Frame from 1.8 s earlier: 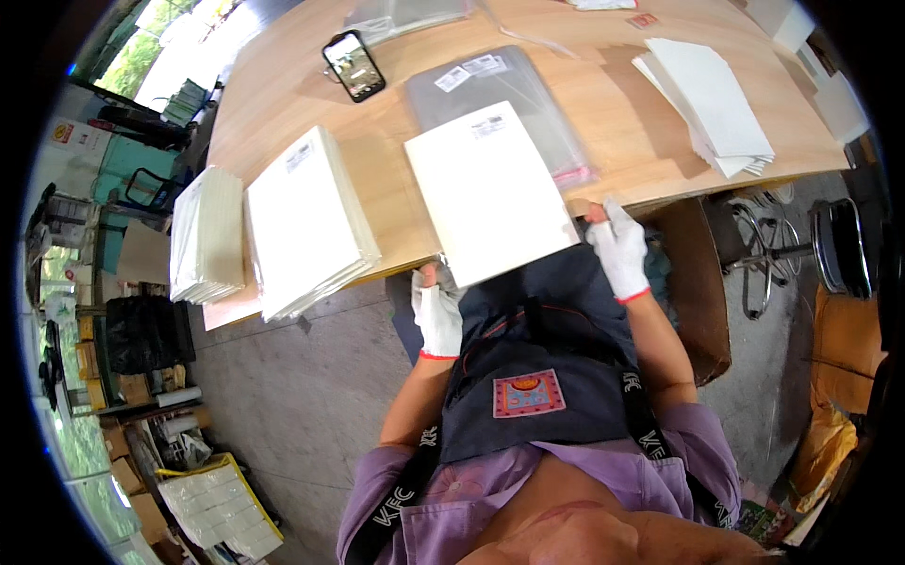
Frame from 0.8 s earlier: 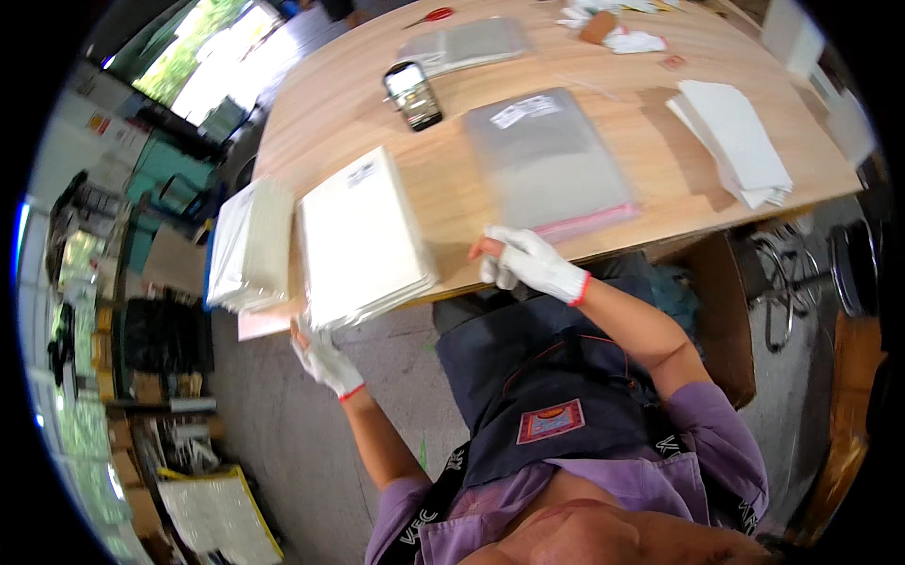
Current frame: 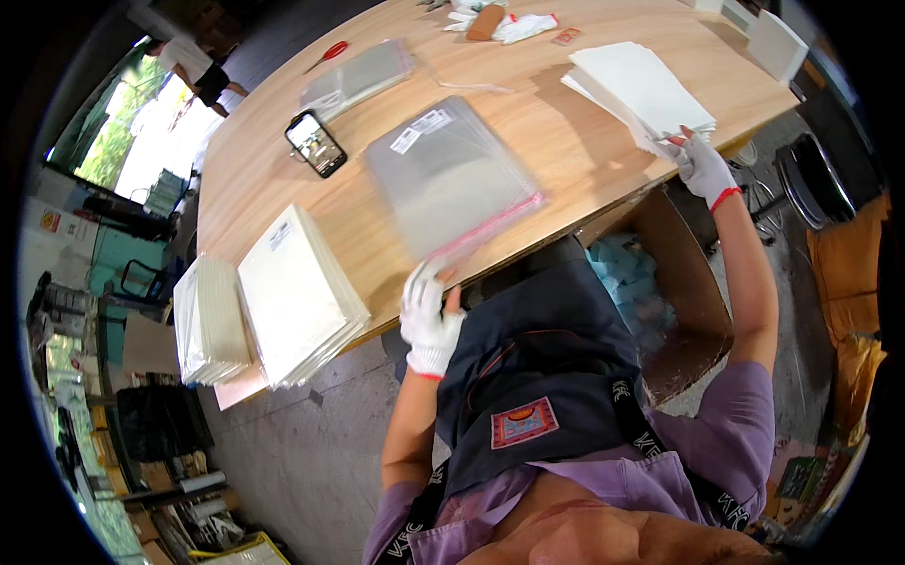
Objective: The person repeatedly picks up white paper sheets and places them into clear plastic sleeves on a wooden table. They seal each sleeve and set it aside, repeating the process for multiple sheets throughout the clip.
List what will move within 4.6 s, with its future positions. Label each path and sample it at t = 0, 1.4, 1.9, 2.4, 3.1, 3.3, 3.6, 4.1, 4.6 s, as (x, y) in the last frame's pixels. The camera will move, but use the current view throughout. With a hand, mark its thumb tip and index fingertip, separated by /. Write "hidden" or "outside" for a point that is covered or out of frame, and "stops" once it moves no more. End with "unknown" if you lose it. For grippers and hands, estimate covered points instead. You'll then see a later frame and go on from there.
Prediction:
white paper sheet: (643, 89) (543, 234) (537, 238) (513, 242) (462, 211) (459, 216) stops
clear plastic sleeve: (452, 178) (439, 181) (442, 188) (513, 232) (473, 213) (469, 218) stops
left hand: (453, 292)/(449, 274) (458, 261)/(470, 238) (469, 241)/(451, 228) (536, 307)/(537, 303) (473, 309)/(487, 312) (470, 315)/(482, 315) (470, 315)/(482, 321) stops
right hand: (688, 132)/(679, 127) (621, 247)/(603, 239) (622, 251)/(605, 236) (588, 270)/(575, 261) (515, 266)/(501, 256) (504, 295)/(496, 285) (482, 320)/(488, 309) (661, 216)/(663, 222) (483, 326)/(485, 313)

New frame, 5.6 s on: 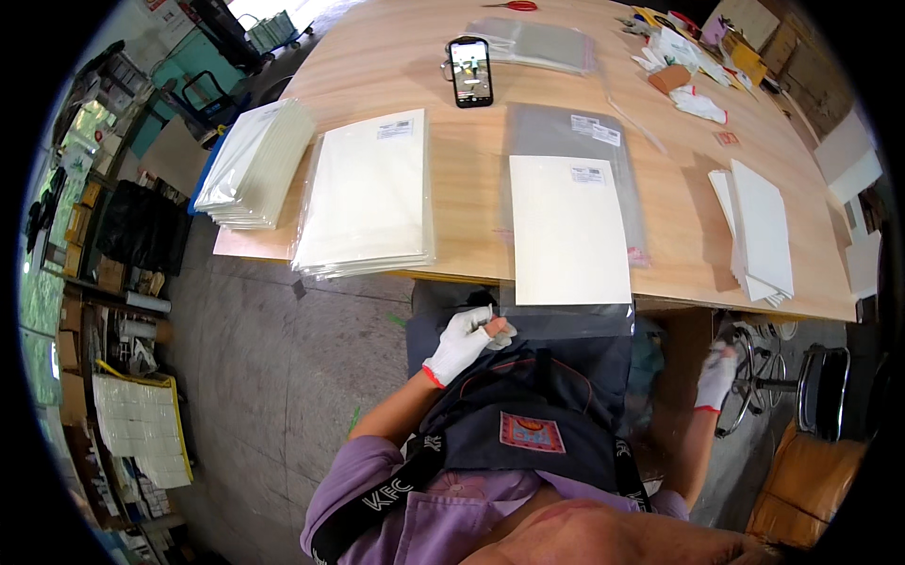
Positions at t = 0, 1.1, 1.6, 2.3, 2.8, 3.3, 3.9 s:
white paper sheet: (568, 230) (555, 246) (481, 207) (367, 192) stops
clear plastic sleeve: (568, 240) (555, 246) (481, 207) (367, 192) stops
white paper sheet: (761, 226) (761, 226) (761, 226) (761, 226) (760, 226) (767, 220) (610, 316)
clear plastic sleeve: (568, 137) (568, 137) (568, 137) (570, 189) (580, 191) (585, 184) (579, 183)
left hand: (500, 320)/(505, 332) (474, 290)/(481, 289) (411, 286)/(410, 276) (321, 300)/(319, 284) (485, 307)/(498, 294) (550, 247)/(561, 226) (522, 227)/(538, 216)
right hand: (726, 348)/(720, 343) (631, 300)/(626, 313) (555, 283)/(548, 287) (635, 269)/(623, 255) (763, 276)/(751, 271) (783, 261)/(779, 258) (676, 353)/(660, 332)

